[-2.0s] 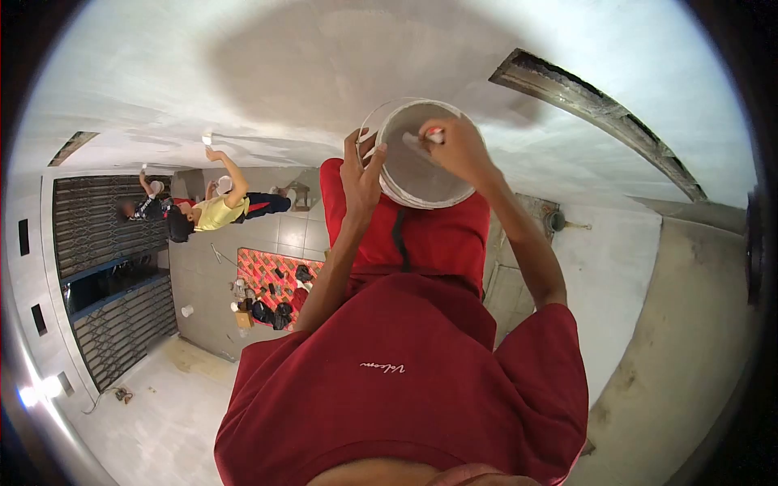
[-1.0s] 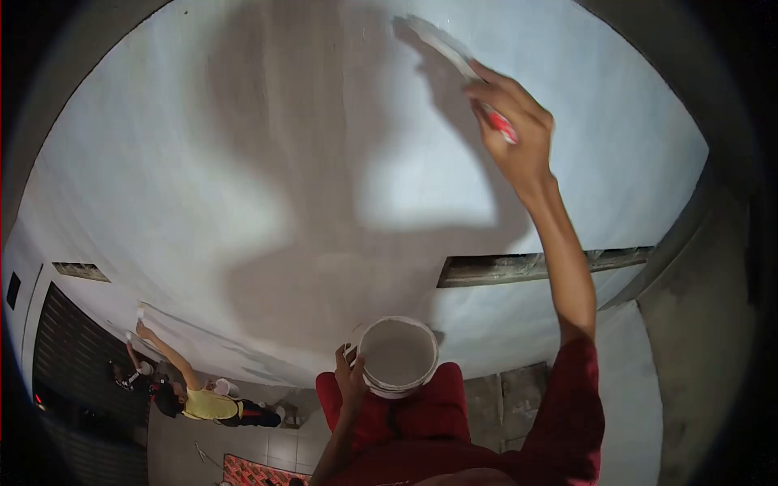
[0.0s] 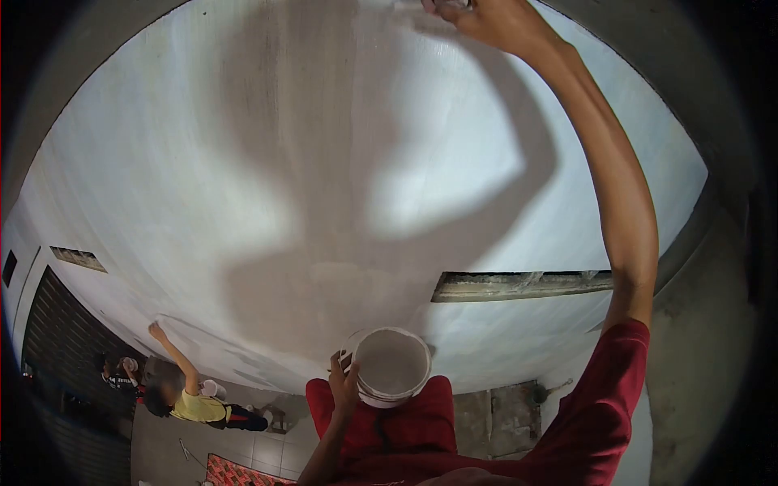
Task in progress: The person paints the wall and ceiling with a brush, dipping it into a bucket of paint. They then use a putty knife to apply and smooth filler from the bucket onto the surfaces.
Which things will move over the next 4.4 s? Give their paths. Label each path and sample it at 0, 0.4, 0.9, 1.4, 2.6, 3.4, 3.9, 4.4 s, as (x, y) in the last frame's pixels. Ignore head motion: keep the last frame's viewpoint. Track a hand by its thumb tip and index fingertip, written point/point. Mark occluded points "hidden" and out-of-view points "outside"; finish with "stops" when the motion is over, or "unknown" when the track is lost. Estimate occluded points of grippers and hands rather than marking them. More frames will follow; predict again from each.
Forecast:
paintbrush with red and white handle: (442, 6) (412, 101) (438, 4) (424, 159) (437, 44) (432, 6) (440, 24) (439, 44)
right hand: (452, 12)/(434, 10) (436, 119)/(417, 109) (449, 10)/(433, 12) (440, 178)/(432, 177) (459, 53)/(445, 48) (450, 18)/(439, 11) (464, 45)/(442, 34) (437, 75)/(432, 74)

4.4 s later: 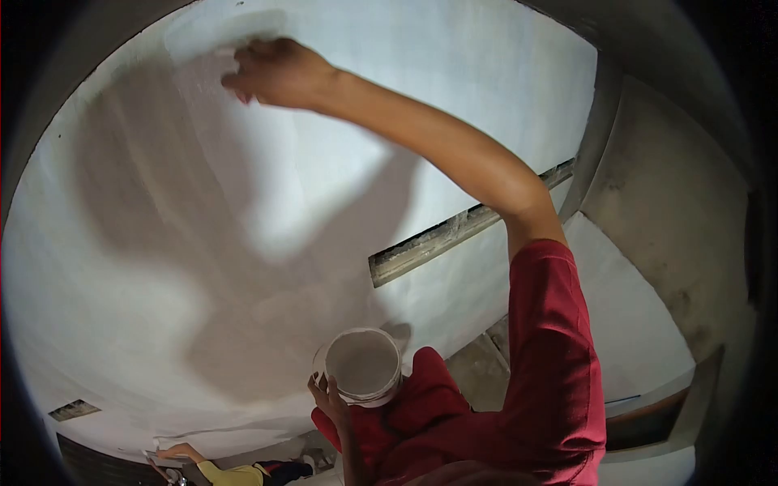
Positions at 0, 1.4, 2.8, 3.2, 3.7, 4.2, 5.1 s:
paintbrush with red and white handle: (241, 61) (192, 47) (269, 80) (262, 210) (316, 274) (335, 166) (365, 337)
right hand: (252, 90)/(246, 92) (200, 41)/(187, 46) (258, 88)/(256, 86) (276, 243)/(276, 234) (324, 284)/(320, 279) (339, 176)/(322, 173) (378, 329)/(374, 324)

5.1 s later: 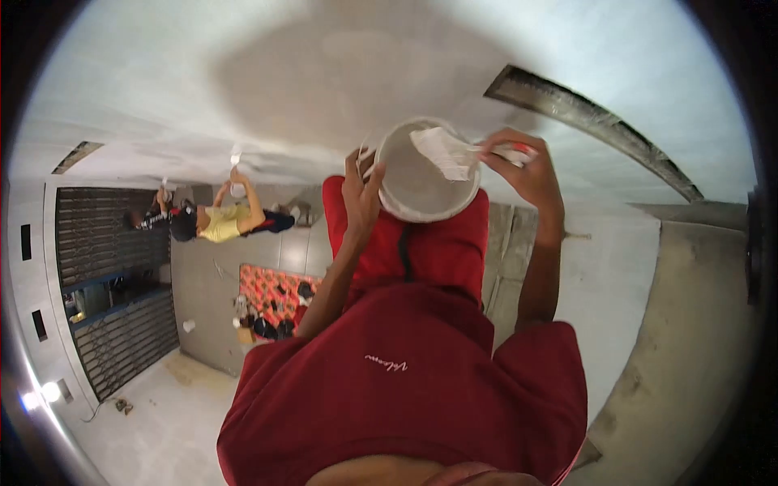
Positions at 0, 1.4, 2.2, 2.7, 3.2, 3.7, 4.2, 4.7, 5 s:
paintbrush with red and white handle: (464, 154) (454, 17) (459, 2) (423, 61) outside (429, 76) outside (410, 70) outside
right hand: (485, 157)/(486, 150) (458, 63)/(449, 48) (458, 48)/(453, 38) (438, 82)/(431, 79) (476, 47)/(469, 38) (443, 89)/(441, 88) (447, 15)/(441, 0) (421, 91)/(424, 88) (529, 6)/outside

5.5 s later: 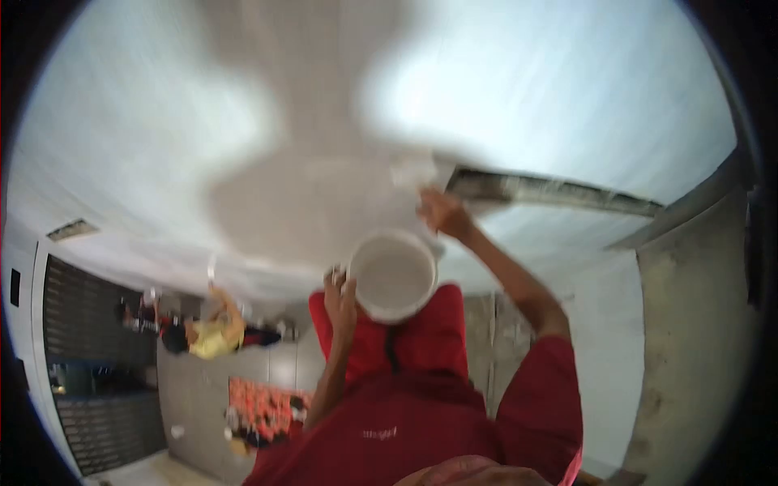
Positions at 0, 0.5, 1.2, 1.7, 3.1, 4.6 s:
paintbrush with red and white handle: (419, 185) (464, 241) (399, 271) (390, 267) outside (296, 67)
right hand: (425, 217)/(425, 207) (474, 247)/(479, 242) (399, 274)/(399, 270) (396, 271)/(394, 267) outside (308, 70)/(307, 63)

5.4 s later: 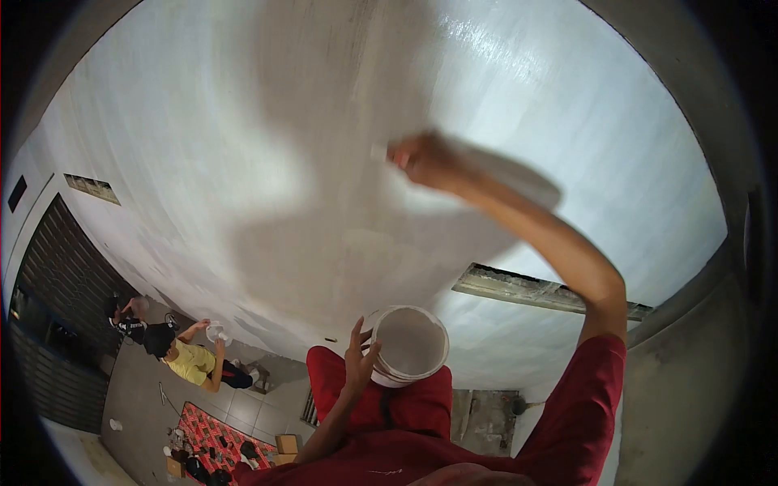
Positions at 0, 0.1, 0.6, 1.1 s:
paintbrush with red and white handle: (389, 154) (414, 64) (371, 212) (481, 17)
right hand: (403, 162)/(398, 163) (412, 73)/(417, 71) (371, 238)/(375, 222) (463, 6)/(457, 2)

